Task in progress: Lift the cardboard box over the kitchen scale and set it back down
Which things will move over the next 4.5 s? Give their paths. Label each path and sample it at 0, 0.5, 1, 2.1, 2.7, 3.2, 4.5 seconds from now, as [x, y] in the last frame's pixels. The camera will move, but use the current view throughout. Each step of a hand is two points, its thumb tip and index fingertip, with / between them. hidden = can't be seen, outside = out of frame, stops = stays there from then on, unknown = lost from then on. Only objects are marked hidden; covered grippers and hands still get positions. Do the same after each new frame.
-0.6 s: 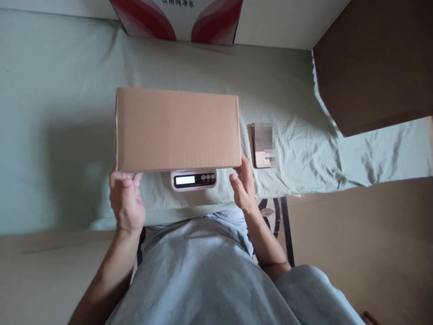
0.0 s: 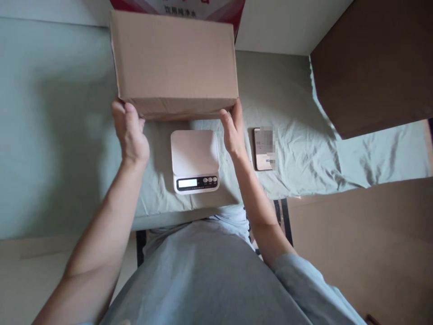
brown cardboard box: [176, 63] [177, 83] stops
left hand: [127, 107]/[127, 99] [124, 139]/[113, 124] [119, 162]/[103, 142] [106, 168]/[89, 149] [109, 170]/[90, 150] stops
right hand: [226, 107]/[224, 92] [263, 155]/[264, 142] [269, 170]/[266, 162] [261, 146]/[264, 135] [274, 159]/[269, 149] [281, 161]/[278, 150] [270, 158]/[276, 148]

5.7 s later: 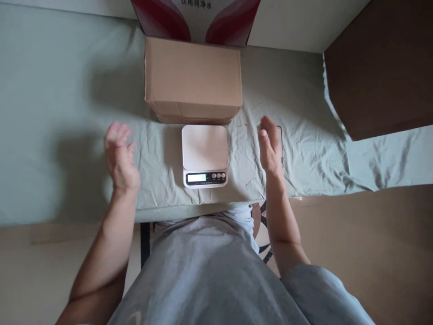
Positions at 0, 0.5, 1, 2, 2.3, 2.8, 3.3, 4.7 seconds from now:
brown cardboard box: [194, 78] [198, 74] [206, 128] [208, 129] [208, 129] [217, 93] [210, 87] [218, 55]
left hand: [123, 141]/[116, 124] [139, 107]/[147, 98] [152, 171]/[160, 163] [124, 172]/[118, 153] [127, 167]/[132, 146] [132, 130]/[147, 108] [153, 100]/[163, 94] unknown
right hand: [262, 131]/[265, 117] [257, 100]/[246, 90] [264, 155]/[257, 138] [263, 151]/[283, 137] [273, 149]/[271, 135] [280, 124]/[256, 111] [256, 106]/[241, 103] [278, 94]/[253, 88]

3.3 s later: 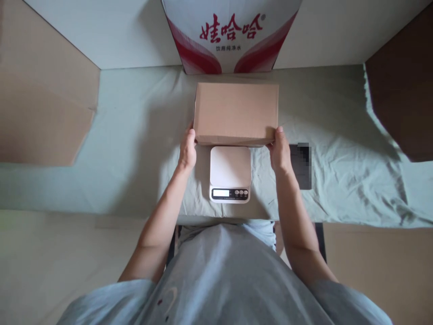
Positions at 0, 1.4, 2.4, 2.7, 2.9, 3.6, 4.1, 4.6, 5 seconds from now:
brown cardboard box: [236, 113] [245, 90] [240, 146] [240, 146] [240, 149] [238, 98] [234, 108] [233, 108] [240, 122]
right hand: [280, 129]/[265, 124] [303, 125]/[278, 116] [299, 175]/[275, 164] [292, 175]/[274, 166] [303, 181]/[283, 166] [289, 128]/[274, 118] [284, 135]/[270, 128] [284, 123]/[265, 117] [290, 157]/[285, 141]

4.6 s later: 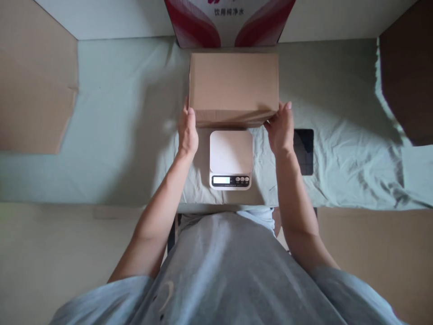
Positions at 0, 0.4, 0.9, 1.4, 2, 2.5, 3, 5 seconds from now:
brown cardboard box: [234, 87] [243, 101] [236, 131] [236, 128] [239, 121] [245, 79] [238, 88] [236, 132]
left hand: [188, 109]/[193, 99] [185, 142]/[180, 118] [188, 169]/[183, 147] [182, 160]/[191, 158] [190, 160]/[182, 143] [205, 102]/[196, 98] [192, 107]/[192, 101] [171, 163]/[179, 144]
right hand: [293, 102]/[270, 97] [298, 139]/[293, 122] [286, 165]/[283, 147] [279, 162]/[276, 155] [297, 161]/[288, 146] [294, 101]/[287, 104] [285, 107]/[275, 109] [304, 163]/[289, 143]

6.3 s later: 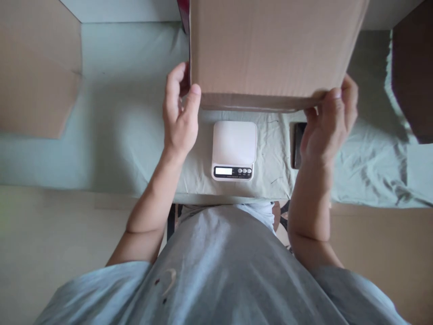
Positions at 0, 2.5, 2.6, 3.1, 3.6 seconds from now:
brown cardboard box: [271, 43] [244, 124] [242, 121] [243, 122] [258, 82]
left hand: [197, 86]/[190, 66] [178, 143]/[189, 127] [169, 141]/[179, 127] [188, 152]/[197, 151] [188, 134]/[186, 116]

